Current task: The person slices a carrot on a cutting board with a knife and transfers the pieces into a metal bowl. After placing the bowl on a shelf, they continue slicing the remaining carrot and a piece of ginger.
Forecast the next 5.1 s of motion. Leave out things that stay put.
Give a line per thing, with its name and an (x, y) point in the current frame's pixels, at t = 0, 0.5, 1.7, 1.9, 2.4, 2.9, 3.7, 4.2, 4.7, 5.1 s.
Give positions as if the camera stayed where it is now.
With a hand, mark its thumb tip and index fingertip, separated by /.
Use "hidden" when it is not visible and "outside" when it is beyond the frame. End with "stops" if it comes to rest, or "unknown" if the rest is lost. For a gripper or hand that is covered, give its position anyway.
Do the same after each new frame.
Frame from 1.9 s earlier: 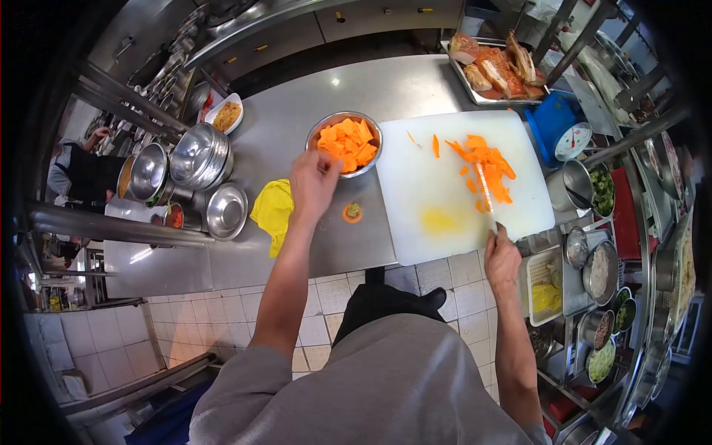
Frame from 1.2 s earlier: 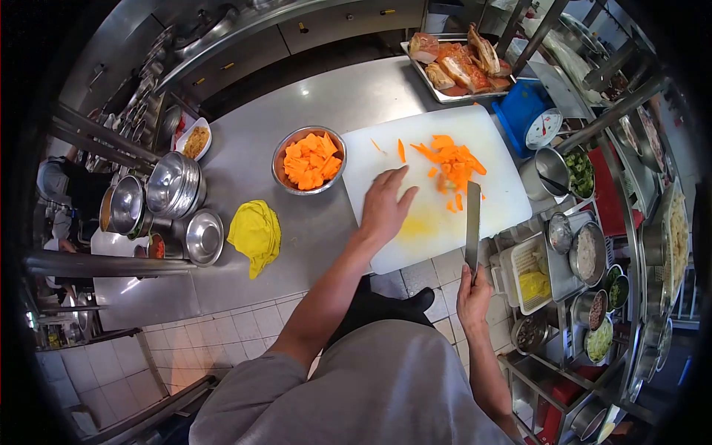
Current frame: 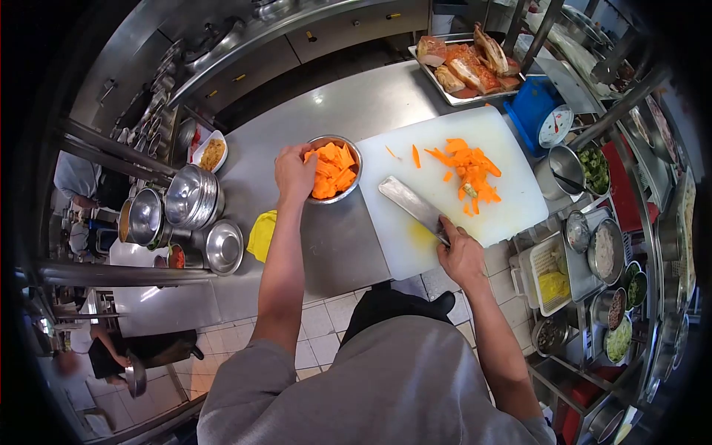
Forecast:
metal bowl of carrot slices: (328, 169) (326, 169) (308, 167) (293, 163) (518, 232) (652, 243) hidden hidden hidden hidden
left hand: (313, 155)/(307, 147) (332, 156)/(327, 144) (296, 186)/(298, 186) (277, 189)/(277, 188) (460, 228)/(457, 218) (595, 234)/(594, 221) (542, 262)/(535, 251) unknown
right hand: (444, 246)/(445, 218) (440, 236)/(437, 210) (538, 307)/(544, 294) (537, 300)/(546, 285) (528, 305)/(554, 271) (640, 289)/(653, 283) unknown

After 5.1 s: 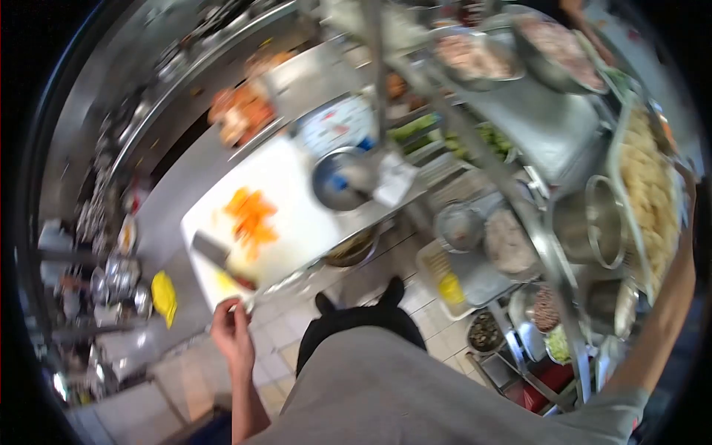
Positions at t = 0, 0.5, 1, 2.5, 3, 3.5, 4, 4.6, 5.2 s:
cleaver with red handle: (220, 258) (220, 258) (211, 255) (242, 265) (218, 265) (210, 268) (202, 263) (205, 269) (202, 269)
broad carrot piece: hidden hidden hidden (188, 229) (209, 282) (212, 282) (213, 286) (213, 279) (213, 279)
left hand: (238, 307)/(237, 299) (198, 315)/(201, 314) (154, 312)/(154, 310) (191, 236)/(193, 223) (207, 284)/(206, 272) (217, 291)/(216, 281) stops
right hand: (663, 151)/(673, 138) (302, 325)/(310, 298) (235, 283)/(225, 265) (265, 285)/(266, 275) (233, 287)/(235, 276) (225, 289)/(230, 281) (219, 281)/(224, 276) (218, 289)/(223, 283) (215, 291)/(220, 285)

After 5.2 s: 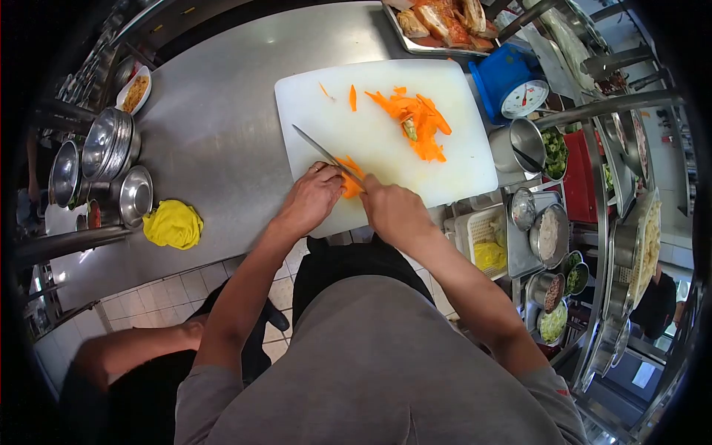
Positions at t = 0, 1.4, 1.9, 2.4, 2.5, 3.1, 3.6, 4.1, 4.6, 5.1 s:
cleaver with red handle: (330, 158) (316, 151) (336, 143) (372, 154) (368, 140) (477, 158) (477, 154) (476, 154) (366, 212) (352, 177)
broad carrot piece: (349, 178) (344, 169) (368, 161) (366, 160) stops
long narrow carrot piece: hidden hidden hidden hidden hidden (457, 125) (457, 126) (449, 76) (301, 175) (345, 193)
left hand: (341, 191)/(340, 185) (332, 194)/(333, 191) (322, 188)/(325, 178) (294, 138)/(331, 139) (295, 140)/(324, 138) (368, 174)/(359, 154) (446, 122)/(453, 118) (447, 89)/(445, 78) (280, 180)/(281, 165) (336, 209)/(340, 189)
right hand: (362, 197)/(372, 191) (345, 190)/(355, 185) (356, 188)/(361, 178) (378, 184)/(373, 188) (378, 179)/(373, 177) (474, 200)/(473, 203) (477, 193)/(478, 196) (474, 194)/(475, 196) (407, 238)/(411, 231) (384, 218)/(384, 206)

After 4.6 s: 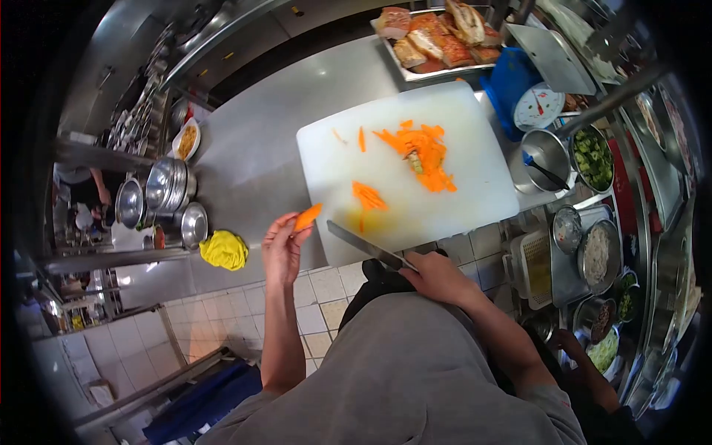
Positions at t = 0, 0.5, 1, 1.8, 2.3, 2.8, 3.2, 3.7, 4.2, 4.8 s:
cleaver with red handle: (368, 246) (356, 215) (359, 214) (339, 201) (347, 200) (359, 203) (351, 215) (353, 212) (359, 202) (428, 198)
long narrow carrot piece: (307, 217) (351, 229) (355, 232) (348, 240) (342, 240) (326, 232) (340, 226) stops
left hand: (291, 221)/(293, 209) (346, 243)/(349, 226) (353, 239)/(354, 228) (354, 249)/(348, 240) (349, 247)/(342, 239) (322, 230)/(319, 215) (335, 233)/(329, 216) (332, 230)/(332, 223) (334, 235)/(339, 219) (352, 236)/(351, 220)
right hand: (406, 270)/(413, 263) (386, 251)/(388, 239) (383, 249)/(390, 244) (369, 235)/(373, 231) (374, 237)/(380, 234) (386, 235)/(393, 232) (381, 248)/(385, 244) (381, 242)/(386, 238) (384, 231)/(389, 227) (436, 244)/(441, 248)

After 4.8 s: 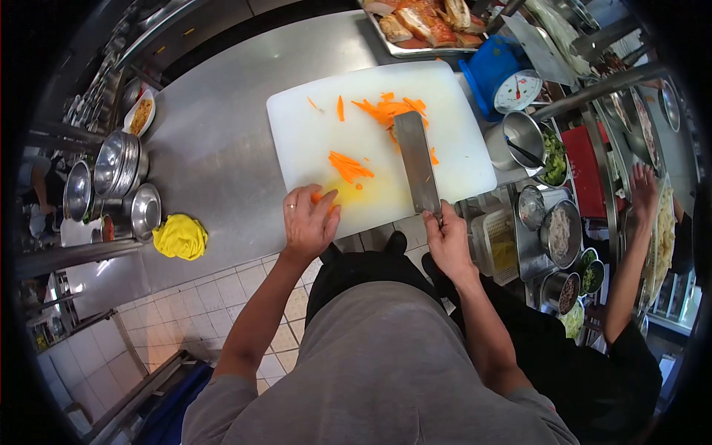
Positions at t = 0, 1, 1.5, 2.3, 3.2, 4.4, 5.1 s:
cleaver with red handle: (418, 167) (436, 170) (335, 188) (340, 197) (338, 191) hidden (337, 191)
left hand: (333, 209)/(333, 191) (315, 209)/(317, 199) (324, 203)/(326, 192) (323, 197)/(322, 192) stops
right hand: (428, 214)/(432, 218) (441, 225)/(444, 224) (377, 223)/(376, 218) (386, 233)/(387, 229) (378, 233)/(380, 223) (390, 244)/(384, 224) (383, 221)/(390, 217)

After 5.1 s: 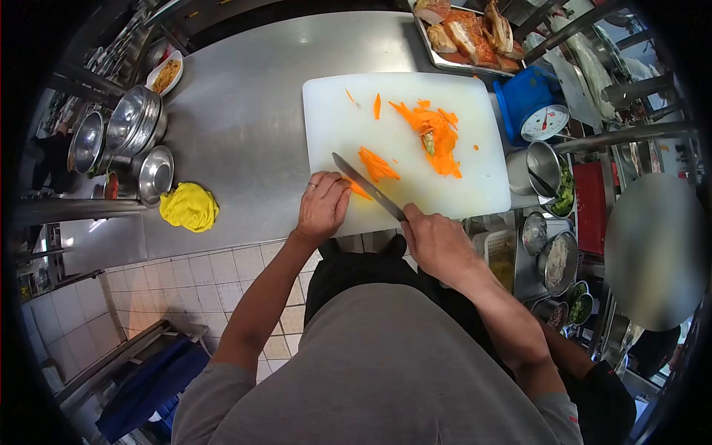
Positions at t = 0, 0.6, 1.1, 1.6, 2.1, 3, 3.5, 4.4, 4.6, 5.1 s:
cleaver with red handle: (369, 188) (364, 188) (347, 174) (348, 169) (359, 186) (352, 183) (330, 166) (358, 186) stops
right hand: (410, 225)/(416, 222) (411, 224)/(414, 221) (383, 205)/(389, 204) (382, 205)/(389, 203) (399, 218)/(408, 216) (391, 217)/(398, 216) (366, 200)/(371, 198) (394, 230)/(393, 221) stops

